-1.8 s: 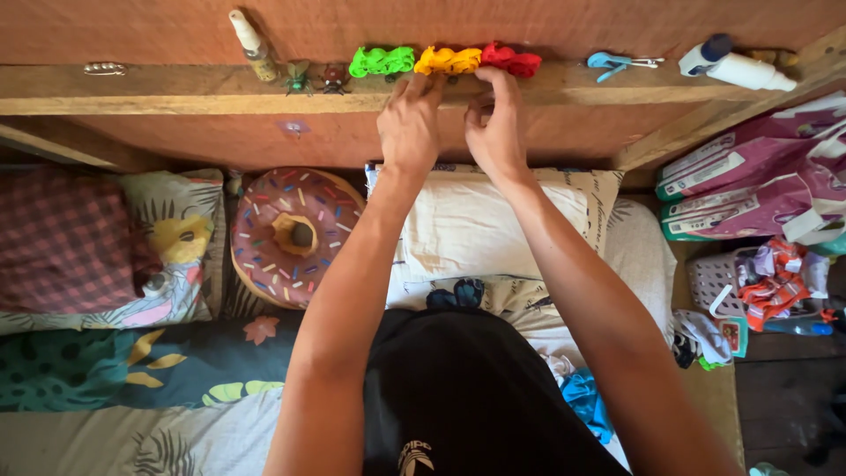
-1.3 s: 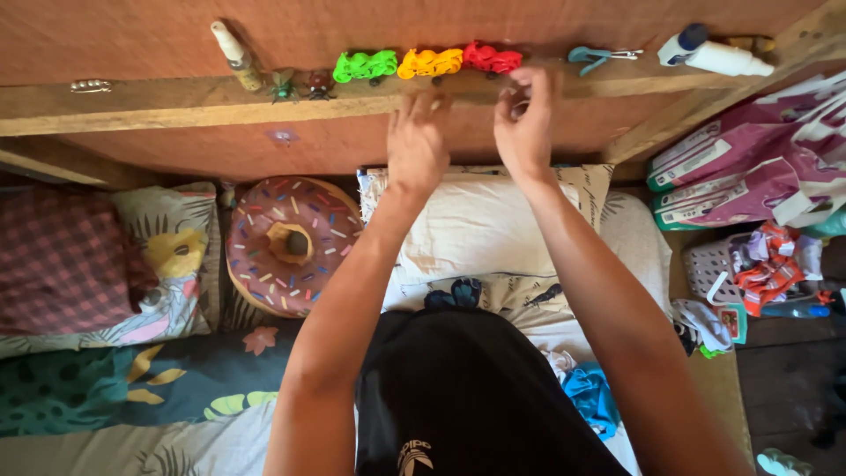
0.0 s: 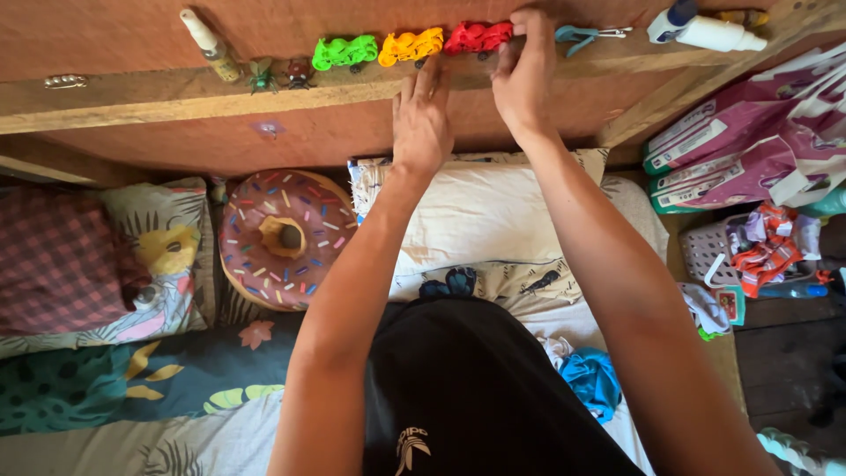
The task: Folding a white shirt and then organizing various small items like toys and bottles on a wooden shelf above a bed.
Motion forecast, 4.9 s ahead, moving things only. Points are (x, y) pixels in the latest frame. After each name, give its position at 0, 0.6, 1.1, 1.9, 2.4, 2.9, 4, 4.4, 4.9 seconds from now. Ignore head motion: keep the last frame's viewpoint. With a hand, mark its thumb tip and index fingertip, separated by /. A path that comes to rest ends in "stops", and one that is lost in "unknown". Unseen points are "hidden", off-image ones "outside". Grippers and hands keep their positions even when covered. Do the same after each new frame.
blue clothespin: (575, 37) (575, 37) (575, 37) (575, 37) (575, 37) (575, 37) (575, 37) (575, 37) (590, 20)
left hand: (438, 115)/(441, 66) (433, 121)/(441, 69) (395, 123)/(398, 73) (391, 113)/(391, 71) (359, 125)/(349, 73) (359, 112)/(339, 60) (497, 121)/(518, 70) (522, 104)/(540, 56) (522, 90)/(540, 54)
right hand: (513, 47)/(514, 18) (510, 59)/(518, 23) (435, 83)/(424, 64) (428, 99)/(414, 64) (382, 105)/(362, 74) (375, 106)/(359, 66) (537, 89)/(540, 70) (590, 66)/(588, 38) (591, 49)/(584, 33)

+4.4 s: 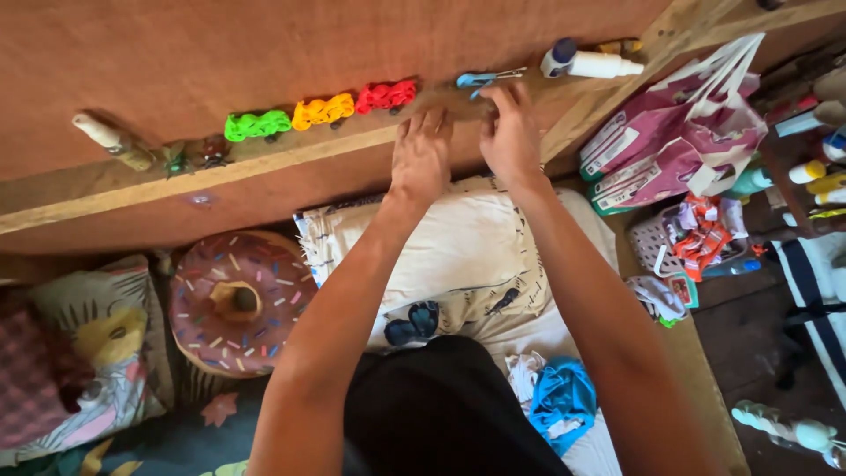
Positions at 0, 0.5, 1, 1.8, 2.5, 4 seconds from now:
blue clothespin: (476, 82) (480, 79) (438, 90) (431, 98) (442, 116) (442, 116)
left hand: (441, 156)/(447, 113) (438, 144)/(446, 111) (427, 149)/(439, 116) (428, 136)/(434, 127) (433, 153)/(444, 134) (467, 140)/(469, 123)
right hand: (491, 116)/(483, 94) (489, 101)/(478, 90) (461, 99)/(439, 87) (454, 117)/(435, 95) (486, 111)/(483, 95) (512, 109)/(521, 73)

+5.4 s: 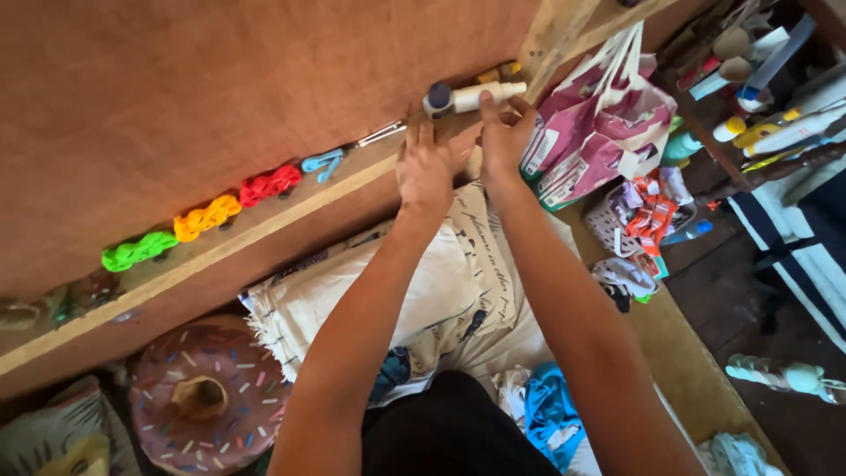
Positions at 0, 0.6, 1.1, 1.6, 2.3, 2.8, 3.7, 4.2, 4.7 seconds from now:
white spray bottle: (485, 95) (475, 79) (461, 71) (456, 79) stops
small yellow-capped bottle: (500, 73) (500, 73) (500, 73) (500, 73) (493, 88) (494, 81) (476, 78) (510, 54) (512, 41)
left hand: (468, 155)/(440, 129) (440, 155)/(438, 134) (438, 145)/(440, 129) (435, 146)/(436, 135) (436, 149)/(436, 136) (433, 154)/(435, 138) (435, 149)/(436, 138) (440, 137)/(445, 108) (440, 132)/(446, 109)
right hand: (486, 94)/(511, 98) (467, 81)/(500, 62) (458, 93)/(478, 56) (481, 84)/(504, 59) (479, 79)/(486, 76) (473, 91)/(504, 76) (472, 108)/(479, 76) (458, 100)/(493, 56) (456, 96)/(492, 47)

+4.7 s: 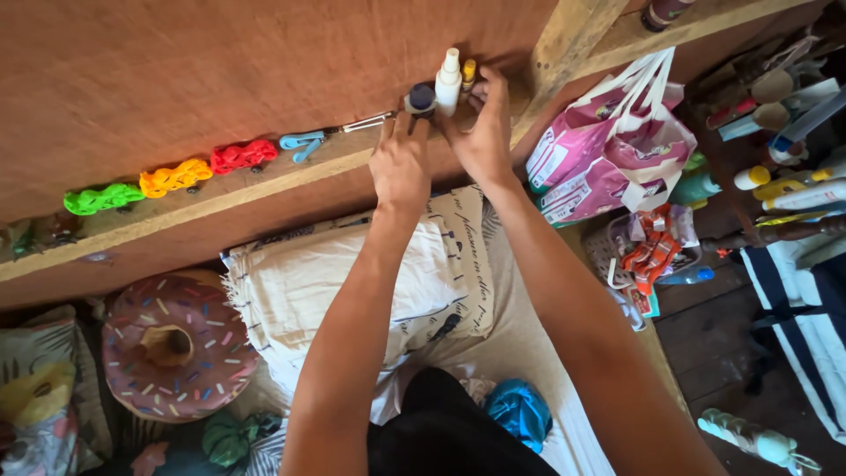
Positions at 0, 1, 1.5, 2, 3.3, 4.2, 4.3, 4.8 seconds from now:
small red-capped bottle: hidden hidden hidden hidden (581, 41) (588, 40) (592, 44) (582, 87)
left hand: (416, 150)/(424, 126) (416, 153)/(422, 126) (422, 192)/(425, 173) (450, 221)/(453, 214) (577, 156)/(588, 111) (544, 129)/(560, 75) (546, 132)/(555, 80) (541, 146)/(544, 124)
right hand: (437, 113)/(480, 65) (431, 117)/(487, 57) (466, 160)/(474, 134) (470, 223)/(474, 206) (622, 128)/(630, 105) (581, 51)/(594, 24) (591, 53)/(602, 26) (580, 92)/(596, 71)

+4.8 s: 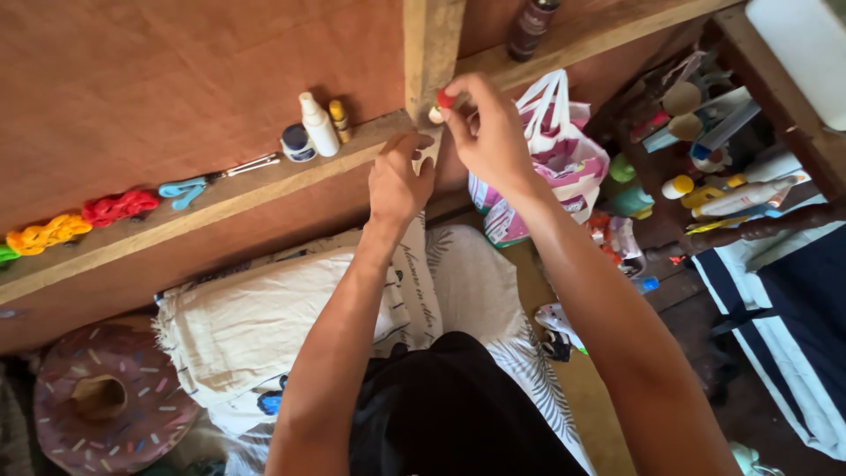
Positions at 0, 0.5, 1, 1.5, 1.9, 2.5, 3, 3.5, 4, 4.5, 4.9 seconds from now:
small red-capped bottle: (442, 106) (368, 121) (367, 118) (371, 118) stops
dark brown spray bottle with white nozzle: (531, 25) (531, 25) (531, 25) (531, 25) (531, 25) (531, 25) (531, 25) (550, 5) (555, 6) (535, 68) (457, 104)
left hand: (430, 162)/(429, 141) (376, 171)/(372, 141) (368, 175)/(373, 148) (375, 175)/(377, 152) (433, 166)/(434, 133) (515, 121)/(535, 78) (534, 66)/(539, 39) (557, 67)/(549, 45) (548, 70)/(543, 46) (517, 107)/(523, 99) (441, 141)/(446, 136)
right hand: (442, 110)/(451, 91) (375, 120)/(374, 108) (378, 120)/(371, 107) (389, 122)/(385, 105) (459, 138)/(447, 113) (545, 119)/(551, 89) (564, 48)/(590, 18) (559, 31)/(587, 3) (557, 33)/(584, 9) (530, 98)/(550, 71) (456, 134)/(466, 111)

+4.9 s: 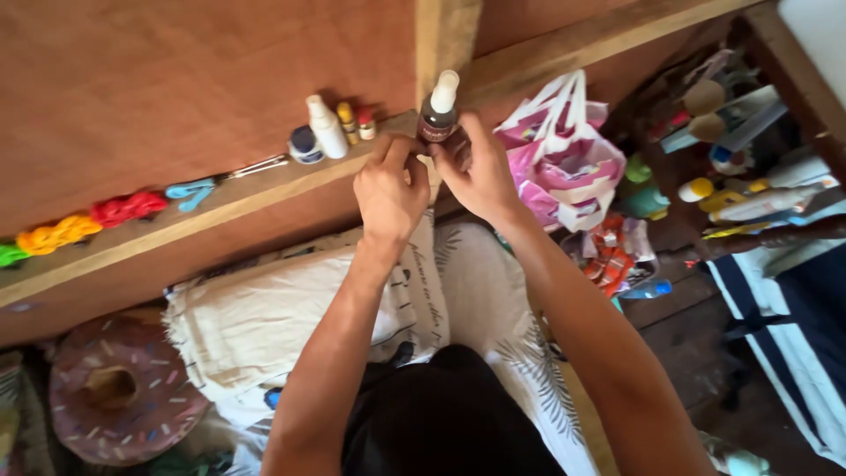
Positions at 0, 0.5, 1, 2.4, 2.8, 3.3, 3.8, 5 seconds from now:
dark brown spray bottle with white nozzle: (439, 114) (391, 108) (368, 107) (306, 118) (306, 118) (306, 118) (306, 118) hidden
left hand: (416, 156)/(420, 151) (387, 179)/(387, 142) (375, 185)/(374, 149) (384, 242)/(391, 237) (387, 279)/(395, 272) (433, 295)/(440, 287) (528, 274)/(535, 265) (611, 182)/(617, 172)
right hand: (433, 149)/(444, 125) (396, 134)/(405, 101) (377, 136)/(384, 108) (410, 239)/(411, 227) (402, 286)/(407, 271) (448, 304)/(452, 290) (553, 282)/(559, 270) (649, 178)/(658, 154)

